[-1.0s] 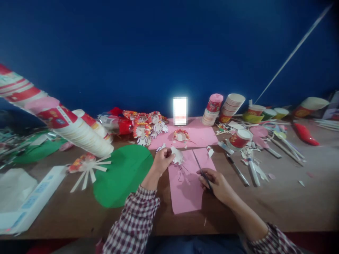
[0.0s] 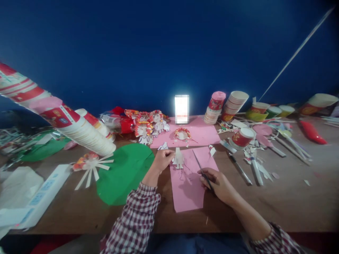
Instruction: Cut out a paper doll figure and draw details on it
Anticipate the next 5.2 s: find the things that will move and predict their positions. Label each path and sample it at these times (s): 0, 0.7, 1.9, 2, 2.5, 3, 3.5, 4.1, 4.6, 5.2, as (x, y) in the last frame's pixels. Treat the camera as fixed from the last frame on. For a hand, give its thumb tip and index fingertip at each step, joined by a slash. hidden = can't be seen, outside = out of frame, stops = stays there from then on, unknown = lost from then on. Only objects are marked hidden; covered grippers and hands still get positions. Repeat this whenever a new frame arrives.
white paper doll cutout: (179, 158) (179, 158) (189, 171) (190, 172) (192, 171) (192, 171) (190, 170) (189, 167) stops
black-handled scissors: (202, 171) (201, 171) (223, 169) (224, 169) (228, 169) stops
black pen: (239, 169) (239, 169) (239, 169) (239, 169) (239, 169) (239, 169) (239, 169) (231, 170) (208, 163) (203, 164)
left hand: (176, 153)/(175, 158) (176, 153)/(173, 160) (185, 166)/(189, 163) (185, 166)/(189, 162) (189, 178)/(193, 173) (189, 177)/(193, 173) (189, 177)/(192, 172) (191, 173)/(190, 169) (190, 173)/(191, 169) (189, 173)/(190, 167)
right hand: (199, 177)/(198, 174) (198, 179)/(198, 176) (227, 175)/(225, 173) (227, 176)/(226, 172) (226, 175)/(225, 176) (230, 172)/(227, 165) (242, 166)/(239, 164) (224, 171)/(229, 172) (207, 164)/(206, 166) (207, 166)/(200, 163)

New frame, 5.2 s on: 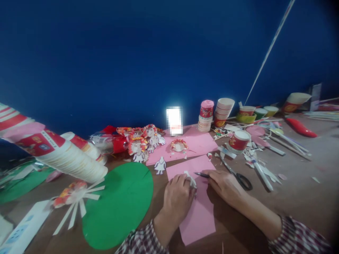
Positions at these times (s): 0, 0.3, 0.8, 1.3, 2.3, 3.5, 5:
black pen: (205, 176) (207, 174) (209, 166) (191, 144) (198, 162) (206, 164) (204, 166)
right hand: (210, 177)/(202, 175) (211, 176)/(205, 176) (204, 168)/(202, 168) (188, 147)/(191, 146) (199, 165)/(193, 167) (199, 165)/(198, 168) (196, 169)/(195, 169)

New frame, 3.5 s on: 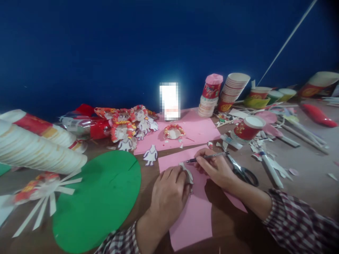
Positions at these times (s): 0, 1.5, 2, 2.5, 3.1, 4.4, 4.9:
black pen: (207, 157) (204, 160) (234, 138) (248, 159) stops
white marker with purple tip: (271, 170) (271, 170) hidden hidden (245, 177) (218, 149) (208, 155)
right hand: (197, 157)/(196, 160) (193, 161)/(191, 161) (229, 153)/(231, 150) unknown

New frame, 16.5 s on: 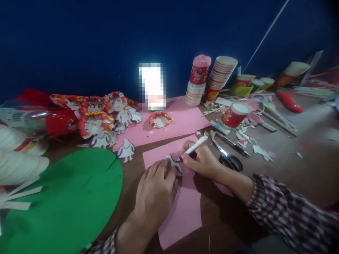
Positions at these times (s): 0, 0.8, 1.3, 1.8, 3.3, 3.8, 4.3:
white marker with purple tip: (193, 148) (193, 148) (193, 148) (193, 147) (210, 153) (201, 154) (200, 154)
right hand: (183, 157)/(184, 157) (183, 156)/(184, 157) (184, 156)/(184, 157) (183, 156)/(185, 157) (194, 155)/(193, 157) (188, 159)/(189, 162) (188, 160)/(189, 163)

